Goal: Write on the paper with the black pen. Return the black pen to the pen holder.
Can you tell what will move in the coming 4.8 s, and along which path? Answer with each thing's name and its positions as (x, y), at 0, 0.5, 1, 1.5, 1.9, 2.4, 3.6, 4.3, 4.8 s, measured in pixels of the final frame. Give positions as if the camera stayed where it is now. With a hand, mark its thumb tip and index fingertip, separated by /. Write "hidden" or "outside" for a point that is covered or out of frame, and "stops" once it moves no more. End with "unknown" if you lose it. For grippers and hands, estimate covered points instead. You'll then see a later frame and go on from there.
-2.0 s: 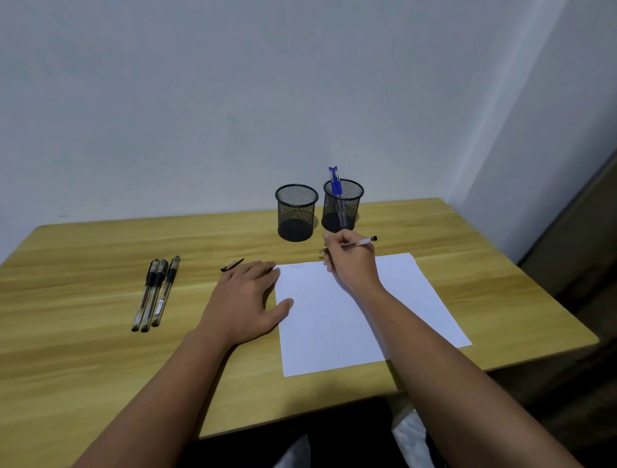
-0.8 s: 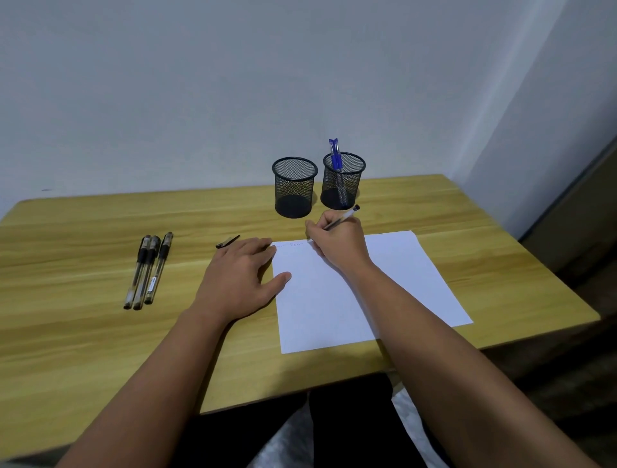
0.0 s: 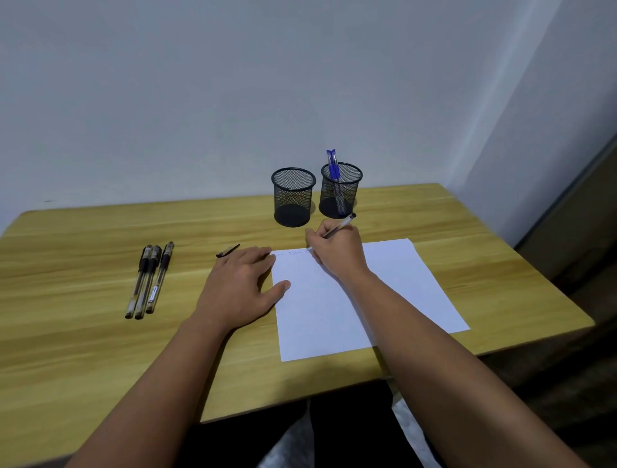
black gel pen: (333, 232) (332, 231) (334, 231) (337, 229) (346, 226) (368, 202) (295, 227) (305, 230) (312, 146)
black pen cap: (228, 251) (228, 251) (228, 251) (228, 251) (228, 251) hidden (251, 235) (277, 216) (318, 117)
left hand: (284, 282)/(274, 261) (284, 283)/(273, 261) (284, 283)/(273, 260) (284, 283)/(273, 262) (284, 283)/(273, 261) (265, 261)/(258, 245) (247, 239)/(254, 232) (266, 209)/(268, 211) (288, 192)/(260, 152)
right hand: (310, 233)/(318, 248) (312, 236)/(321, 249) (317, 235)/(323, 249) (321, 235)/(327, 245) (327, 233)/(336, 240) (349, 179)/(346, 200) (298, 225)/(296, 228) (298, 226)/(297, 228) (310, 159)/(312, 155)

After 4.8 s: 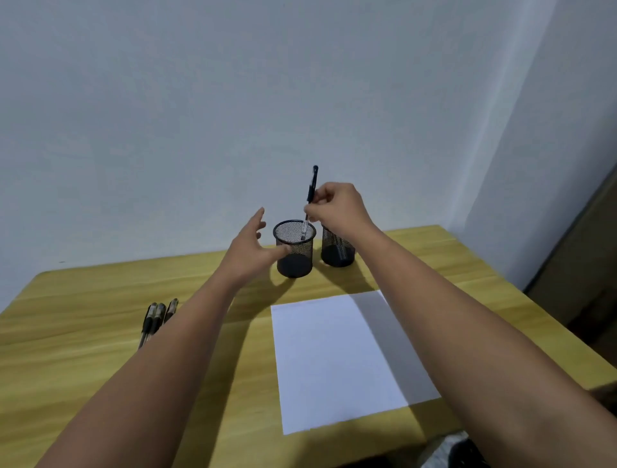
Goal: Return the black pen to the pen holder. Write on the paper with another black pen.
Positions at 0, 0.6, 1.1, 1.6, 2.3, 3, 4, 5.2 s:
black gel pen: (309, 203) (296, 232) (299, 238) stops
black gel pen: (170, 313) (170, 313) (170, 313) (160, 337) (260, 266) (402, 239) (358, 280) (353, 287)
black pen cap: (314, 176) (292, 215) stops
black pen cap: (173, 306) (173, 306) (172, 307) (171, 308) (236, 276) (230, 301) (234, 309) (234, 309)
left hand: (289, 247)/(261, 209) (307, 257)/(280, 219) (185, 276)/(182, 263) (153, 312)/(155, 309) (228, 286)/(230, 285) (228, 305)/(229, 310) (283, 343)/(278, 312) (283, 344)/(276, 314)
right hand: (308, 214)/(311, 211) (300, 230)/(302, 225) (222, 265)/(220, 269) (158, 329)/(175, 325) (269, 254)/(272, 257) (381, 229)/(383, 240) (330, 272)/(339, 292) (328, 283)/(339, 302)

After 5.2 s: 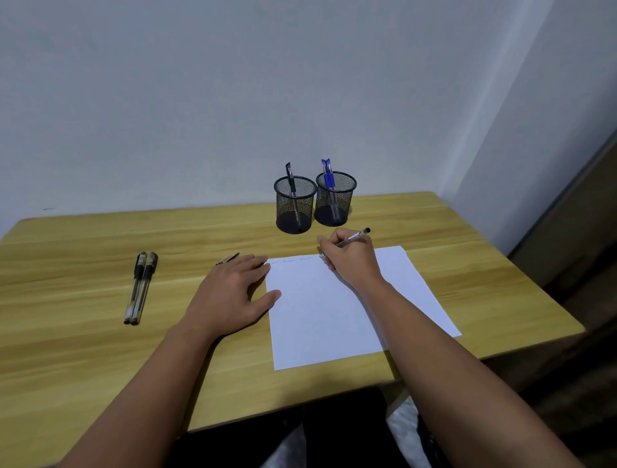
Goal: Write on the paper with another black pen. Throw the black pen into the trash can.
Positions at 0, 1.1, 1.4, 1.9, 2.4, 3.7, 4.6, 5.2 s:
black gel pen: (345, 241) (347, 242) (349, 239) (350, 239) (361, 235) (302, 248) (380, 261) (609, 358)
black pen cap: (228, 259) (228, 259) (228, 259) (228, 259) (228, 259) (253, 251) (354, 240) outside
left hand: (276, 292)/(269, 266) (276, 292)/(268, 266) (276, 292)/(269, 267) (276, 292)/(268, 266) (275, 292)/(268, 265) (245, 255)/(251, 249) (338, 235)/(348, 224) (544, 304)/(525, 280)
right hand: (321, 239)/(331, 257) (326, 239)/(336, 258) (328, 237)/(338, 255) (332, 238)/(343, 255) (341, 234)/(347, 248) (305, 250)/(305, 248) (380, 266)/(380, 264) (594, 366)/(587, 364)

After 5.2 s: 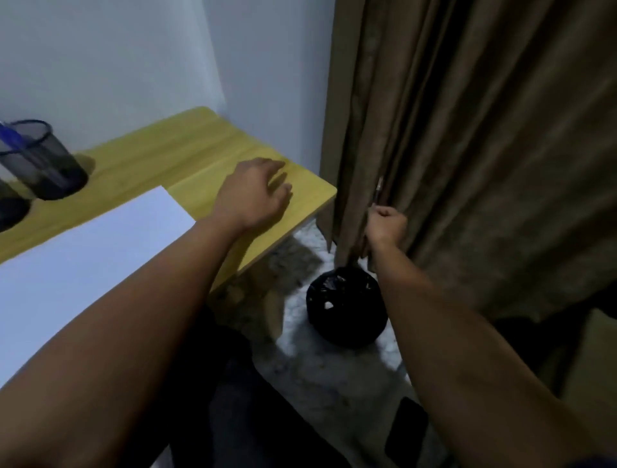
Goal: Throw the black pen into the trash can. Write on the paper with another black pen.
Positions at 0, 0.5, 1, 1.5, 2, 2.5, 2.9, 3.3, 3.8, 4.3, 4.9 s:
black gel pen: (376, 201) (357, 283) hidden hidden hidden hidden hidden hidden hidden hidden hidden
black gel pen: outside outside outside outside outside outside outside outside (41, 167) (58, 178) (57, 188)
black pen cap: (379, 185) (356, 269) hidden hidden hidden hidden hidden hidden hidden hidden hidden
thin black ink refill: hidden hidden hidden hidden hidden hidden hidden hidden hidden (24, 217) outside
left hand: (289, 185)/(280, 168) (314, 176)/(300, 161) (303, 187)/(285, 183) outside outside outside outside outside outside outside outside
right hand: (369, 213)/(366, 214) (363, 272)/(371, 279) (383, 214)/(379, 218) (145, 149)/(153, 165) outside outside outside outside (31, 163)/(5, 178) (37, 172)/(38, 197) (34, 190)/(34, 214)

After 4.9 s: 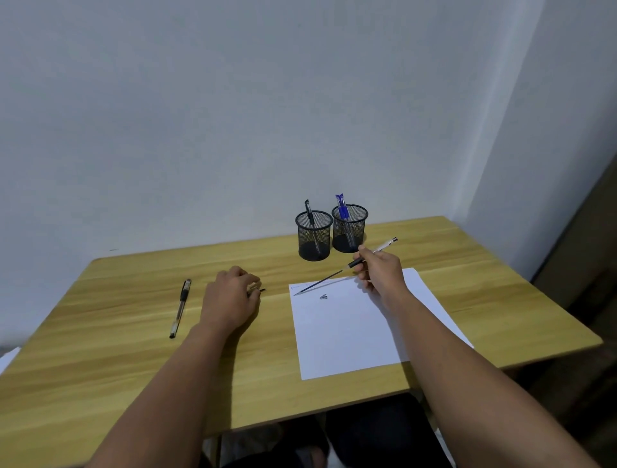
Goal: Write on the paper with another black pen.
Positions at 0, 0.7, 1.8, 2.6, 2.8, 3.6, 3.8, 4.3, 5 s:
black gel pen: (373, 252) (365, 256) (334, 270) (348, 270) (351, 272) (342, 284) (335, 283) stops
thin black ink refill: (319, 282) (316, 282) (308, 257) hidden hidden hidden hidden hidden hidden
small metal pen tip cone: (323, 297) (323, 297) (323, 297) hidden hidden (294, 260) (295, 263) (303, 264) (308, 266)
left hand: (257, 290)/(256, 281) (293, 291)/(294, 290) (303, 255)/(305, 256) (310, 294)/(313, 296) (304, 294)/(312, 295) (291, 259)/(291, 259) (293, 260)/(293, 260) (300, 260)/(299, 259) (304, 264)/(304, 263)
right hand: (360, 248)/(355, 262) (351, 253)/(345, 266) (330, 268)/(328, 269) (342, 267)/(338, 263) (344, 268)/(340, 264) (334, 283)/(330, 279) (329, 283)/(325, 279) stops

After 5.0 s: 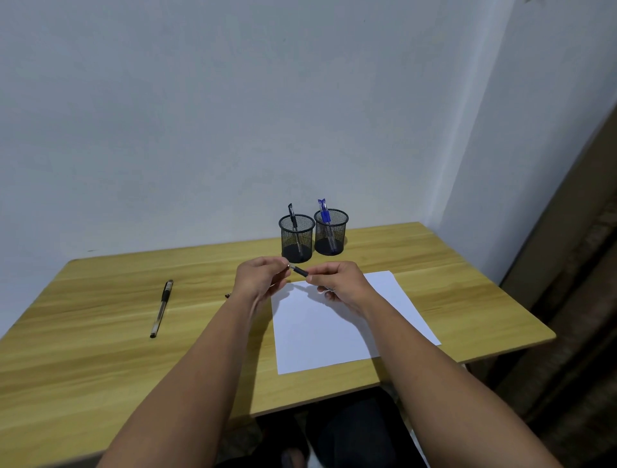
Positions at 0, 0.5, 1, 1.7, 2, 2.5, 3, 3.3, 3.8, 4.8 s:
black gel pen: (316, 280) (316, 283) (315, 283) (310, 281) (311, 279) (333, 236) (344, 267) (355, 261) (346, 266) (338, 264)
small metal pen tip cone: (290, 265) (290, 268) (289, 269) (285, 268) (285, 268) (304, 241) (321, 266) (330, 262) (324, 275) (319, 278)
left hand: (286, 264)/(286, 263) (288, 266)/(288, 262) (290, 262)/(287, 272) (286, 260)/(284, 273) (283, 262)/(284, 269) (287, 289)/(275, 277) (283, 311)/(269, 288) stops
right hand: (307, 282)/(307, 276) (309, 279)/(309, 286) (308, 281)/(307, 284) (303, 279)/(303, 280) (304, 277)/(305, 277) (333, 227)/(333, 238) (335, 259)/(327, 263) (339, 251)/(336, 261) (324, 263)/(333, 277) (319, 266)/(328, 279)

